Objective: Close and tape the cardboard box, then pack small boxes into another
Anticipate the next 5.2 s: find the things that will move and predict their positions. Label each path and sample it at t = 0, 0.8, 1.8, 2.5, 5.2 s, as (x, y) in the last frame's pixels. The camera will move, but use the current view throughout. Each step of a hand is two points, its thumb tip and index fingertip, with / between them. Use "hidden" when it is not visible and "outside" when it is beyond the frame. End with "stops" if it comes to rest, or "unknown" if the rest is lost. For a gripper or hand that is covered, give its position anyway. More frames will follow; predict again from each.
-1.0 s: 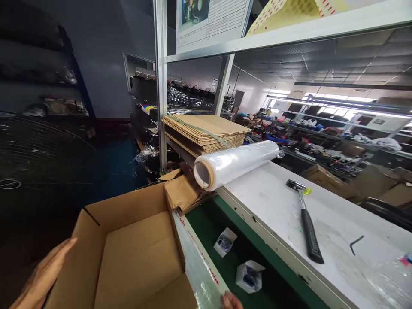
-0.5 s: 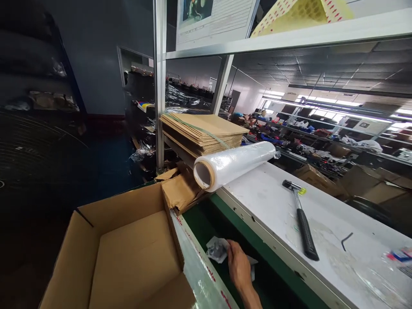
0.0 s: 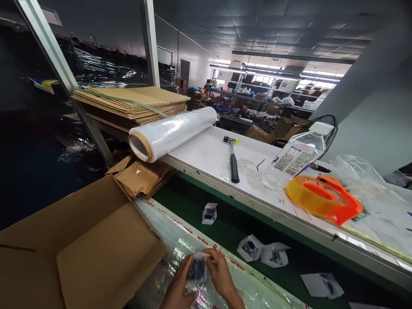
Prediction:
small white box: (198, 270) (196, 270) (196, 271) (193, 277) (125, 205)
small white box: (209, 214) (209, 214) (209, 214) (209, 214) (183, 261)
left hand: (191, 294)/(193, 256) (188, 270)/(191, 257) (192, 268)/(192, 258) (186, 294)/(197, 271) unknown
right hand: (203, 254)/(200, 254) (198, 274)/(200, 261) (199, 269)/(200, 264) (201, 294)/(192, 272) (195, 249)/(192, 257)

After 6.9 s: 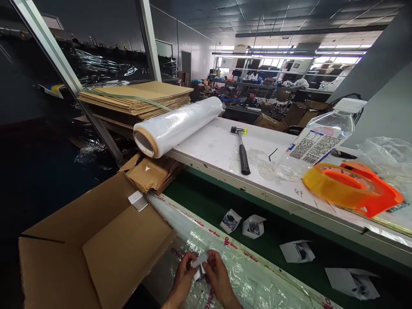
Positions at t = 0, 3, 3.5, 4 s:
small white box: (200, 265) (123, 208) stops
small white box: (230, 221) (230, 221) (203, 252) (199, 261)
right hand: (204, 261)/(203, 259) (179, 200)/(180, 190) (212, 237)/(207, 241) unknown

